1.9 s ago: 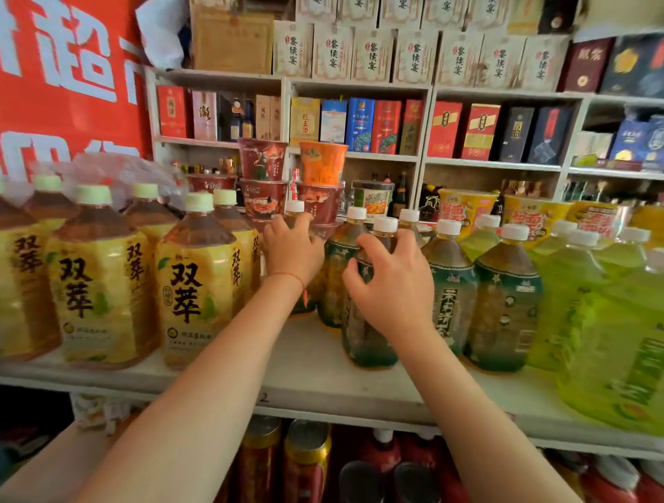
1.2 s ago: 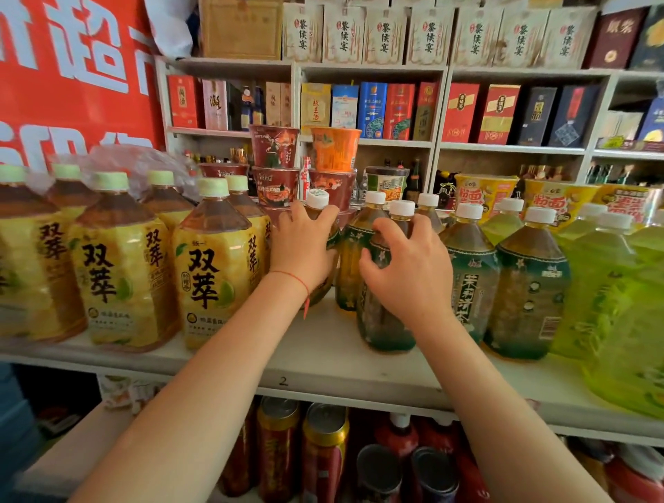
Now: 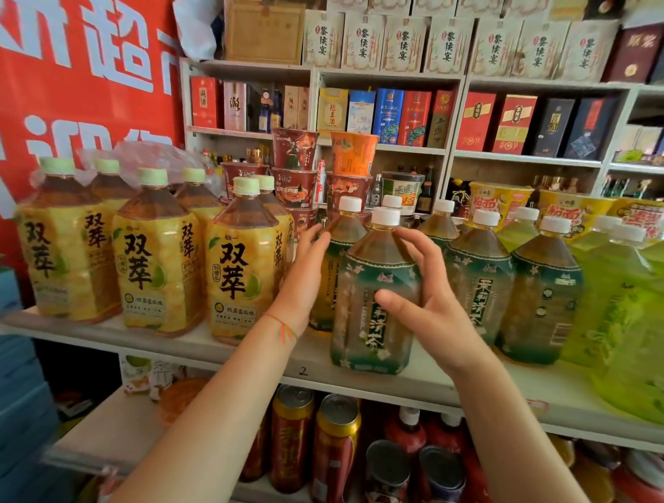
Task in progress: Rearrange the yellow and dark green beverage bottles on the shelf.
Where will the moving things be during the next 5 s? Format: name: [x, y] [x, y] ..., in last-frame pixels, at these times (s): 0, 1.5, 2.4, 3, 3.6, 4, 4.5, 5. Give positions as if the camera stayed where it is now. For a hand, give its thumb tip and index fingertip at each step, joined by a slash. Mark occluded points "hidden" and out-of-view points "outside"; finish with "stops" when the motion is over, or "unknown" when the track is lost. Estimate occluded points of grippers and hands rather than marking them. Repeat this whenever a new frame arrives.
dark green label tea bottle: [337, 270] [350, 260] stops
dark green label tea bottle: [389, 213] [387, 262] [414, 271] [430, 294] [450, 279] [463, 248] stops
dark green label tea bottle: [376, 299] [325, 292] stops
dark green label tea bottle: [476, 284] [473, 292] [511, 310] [516, 321] [450, 311] [448, 325] [436, 306] [436, 306]
dark green label tea bottle: [541, 296] [541, 296] [541, 296] [541, 296] [541, 296] [541, 296] [525, 298] [532, 310]
left hand: [328, 227]/[328, 217] [420, 248]/[412, 210] [442, 233]/[449, 218] [455, 206]/[460, 189] [444, 219]/[454, 217] [474, 255]/[459, 202] [473, 263]/[458, 258] [537, 268]/[550, 234]
right hand: [374, 295]/[392, 233] [455, 249]/[462, 226] [529, 249]/[507, 252] [518, 248]/[509, 243] [478, 283]/[467, 262] [475, 272]/[443, 266] [525, 242]/[559, 212] [531, 237]/[530, 250]

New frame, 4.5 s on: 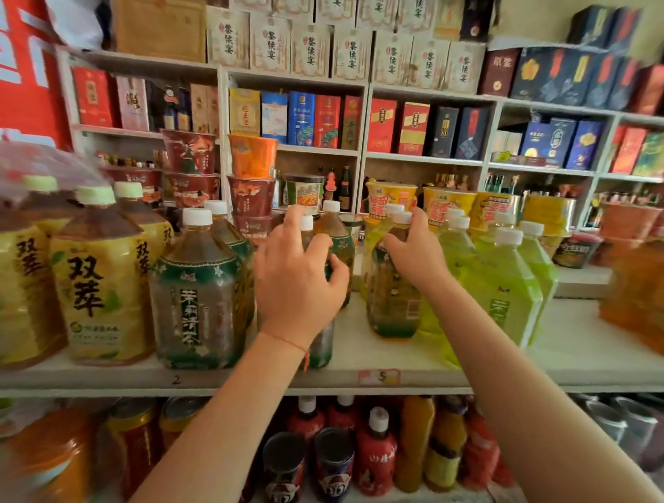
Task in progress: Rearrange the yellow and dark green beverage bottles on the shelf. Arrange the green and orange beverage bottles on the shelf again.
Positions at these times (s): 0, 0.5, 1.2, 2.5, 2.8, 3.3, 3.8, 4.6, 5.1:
dark green label tea bottle: [334, 249] [334, 249] [334, 249] [355, 275] [358, 278] [362, 266] [357, 273] [375, 272] [386, 272]
dark green label tea bottle: [395, 282] [409, 294] [457, 305] [439, 301] [434, 303] [407, 306] [403, 305] [367, 300] [367, 300]
left hand: [331, 256]/[322, 252] [380, 256]/[389, 227] [373, 255]/[379, 245] [372, 217]/[370, 227] [374, 214]/[357, 191] [381, 224]/[388, 208] [387, 215]/[382, 210] [397, 230]/[381, 198] [454, 260]/[420, 248]
right hand: [386, 234]/[413, 207] [385, 230]/[386, 241] [409, 233]/[418, 217] [410, 234]/[417, 223] [410, 227]/[424, 217] [399, 228]/[395, 213] [377, 340]/[429, 251] [483, 269]/[528, 247] [477, 305]/[538, 251]

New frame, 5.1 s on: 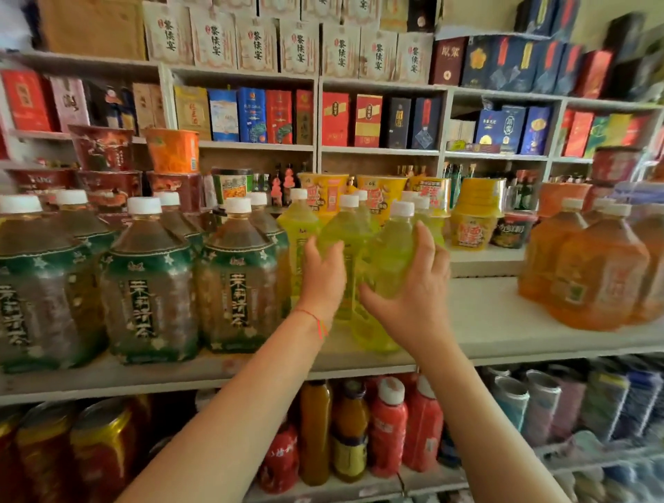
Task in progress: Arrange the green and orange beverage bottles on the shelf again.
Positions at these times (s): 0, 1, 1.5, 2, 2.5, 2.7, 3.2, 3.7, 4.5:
light green tea bottle: [299, 244] [299, 244] [299, 244] [299, 244] [299, 244] [299, 244] [321, 251] [361, 261] [359, 234]
light green tea bottle: hidden [404, 242] [404, 242] [386, 244] [411, 244] [407, 240] stops
light green tea bottle: [347, 254] [448, 257] [476, 260] [467, 257] [460, 258] [459, 258] [456, 259] [457, 262] [378, 282]
light green tea bottle: [392, 280] [483, 273] [518, 264] stops
left hand: [340, 239]/[316, 230] [421, 237]/[373, 242] [430, 256]/[419, 241] [391, 245]/[355, 201] [409, 247]/[386, 203] [355, 220]/[340, 194] [342, 222]/[320, 209] [384, 233]/[374, 218] [338, 200]/[356, 207]
right hand: [360, 283]/[417, 223] [473, 273]/[518, 221] [496, 239]/[537, 211] [420, 246]/[434, 213] [420, 250]/[434, 220] [421, 246]/[433, 218] [420, 247]/[432, 218] [424, 231]/[427, 217] [366, 276]/[400, 225]

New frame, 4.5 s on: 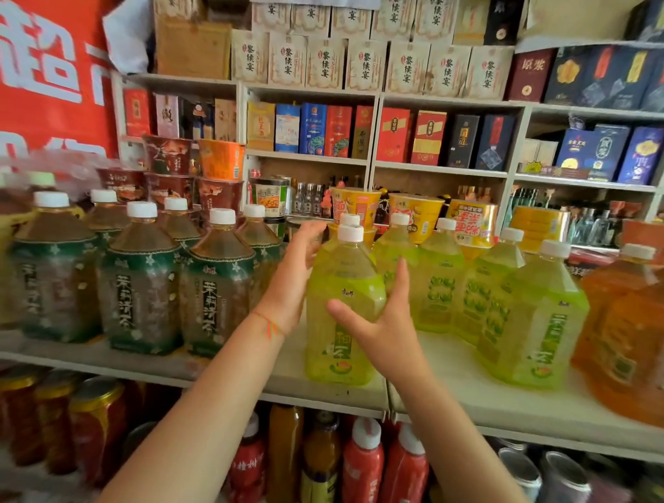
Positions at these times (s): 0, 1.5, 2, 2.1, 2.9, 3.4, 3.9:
light green tea bottle: [395, 259] [387, 294] [418, 311] [416, 310] [423, 320] stops
light green tea bottle: [345, 313] [322, 305] stops
light green tea bottle: [438, 280] [438, 280] [476, 293] [455, 284] [448, 285] [430, 278] hidden
left hand: [317, 221]/[343, 229] [343, 258]/[313, 233] [464, 271]/[414, 232] [454, 257]/[414, 244] [440, 246]/[426, 249] [438, 259]/[410, 253] [453, 277]/[457, 243]
right hand: [325, 305]/[392, 254] [375, 231]/[378, 229] [459, 227]/[452, 228] [464, 237]/[466, 220] [423, 224]/[438, 233] [440, 252]/[410, 272] [511, 258]/[495, 252]

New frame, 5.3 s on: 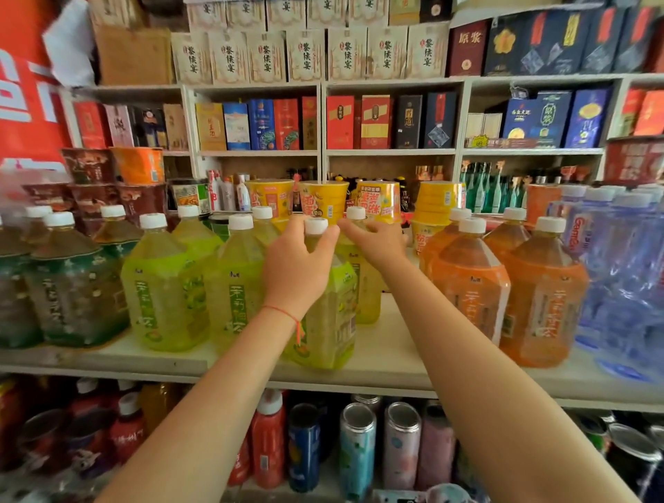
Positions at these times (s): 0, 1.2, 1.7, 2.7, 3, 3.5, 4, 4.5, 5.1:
light green tea bottle: [320, 301] [339, 298] stops
light green tea bottle: [358, 272] [341, 256] [346, 255] [357, 252] stops
orange tea bottle: [467, 292] [467, 292] [467, 292] [450, 303] [425, 304] [420, 302] [421, 303] [423, 301] [416, 299]
orange tea bottle: [444, 249] [444, 249] [444, 249] [444, 249] [444, 249] [447, 273] [449, 273] [467, 272] [551, 256]
orange tea bottle: [542, 299] [542, 299] [542, 299] [556, 298] [565, 297] [565, 297] [565, 297] [565, 297] [558, 301]
left hand: [333, 222]/[323, 228] [342, 263]/[332, 252] [357, 277]/[346, 242] [495, 263]/[456, 240] [469, 262]/[431, 244] [462, 257]/[419, 232] [464, 254]/[417, 229] [460, 253]/[412, 226] [496, 270]/[495, 246]
right hand: [340, 216]/[364, 222] [373, 261]/[341, 266] [405, 244]/[407, 217] [536, 260]/[547, 236] [516, 262]/[513, 227] [432, 263]/[451, 224] [436, 253]/[436, 230] [448, 247]/[436, 232] [553, 231]/[561, 218]

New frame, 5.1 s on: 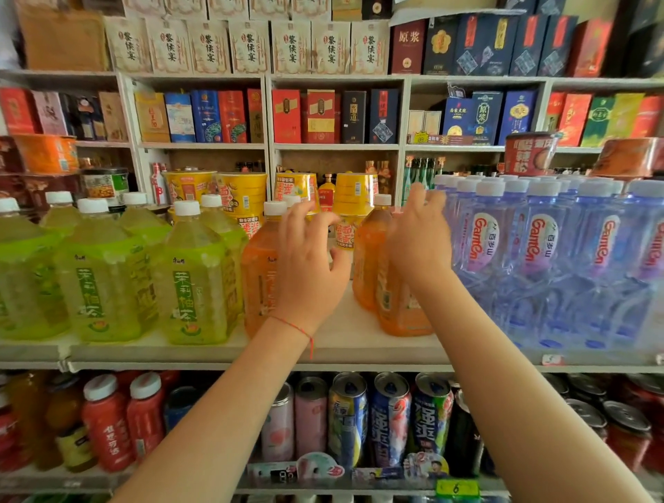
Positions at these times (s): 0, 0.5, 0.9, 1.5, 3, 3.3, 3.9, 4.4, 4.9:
orange tea bottle: [272, 278] [272, 278] [272, 278] [272, 278] [272, 278] [272, 278] [284, 280] [295, 281] [297, 284]
orange tea bottle: [294, 213] [294, 213] [294, 213] [294, 213] [294, 213] [294, 213] [293, 233] [291, 225] [312, 233]
orange tea bottle: [410, 278] [393, 282] [351, 283] [351, 283] [378, 282] stops
orange tea bottle: [375, 254] [375, 254] [383, 256] [382, 260] [372, 231] [365, 235] stops
left hand: [333, 248]/[334, 226] [394, 260]/[372, 224] [366, 217]/[356, 188] [362, 218]/[357, 198] [340, 249]/[382, 262] [342, 252]/[366, 253] [248, 247]/[286, 257] [257, 247]/[297, 261] [256, 243]/[295, 261]
right hand: [399, 213]/[408, 201] [377, 214]/[380, 223] [386, 233]/[392, 220] [369, 254]/[400, 237] [410, 242]/[379, 257] [420, 250]/[387, 260] [286, 254]/[305, 220] [319, 239]/[298, 247] [422, 229]/[418, 206]

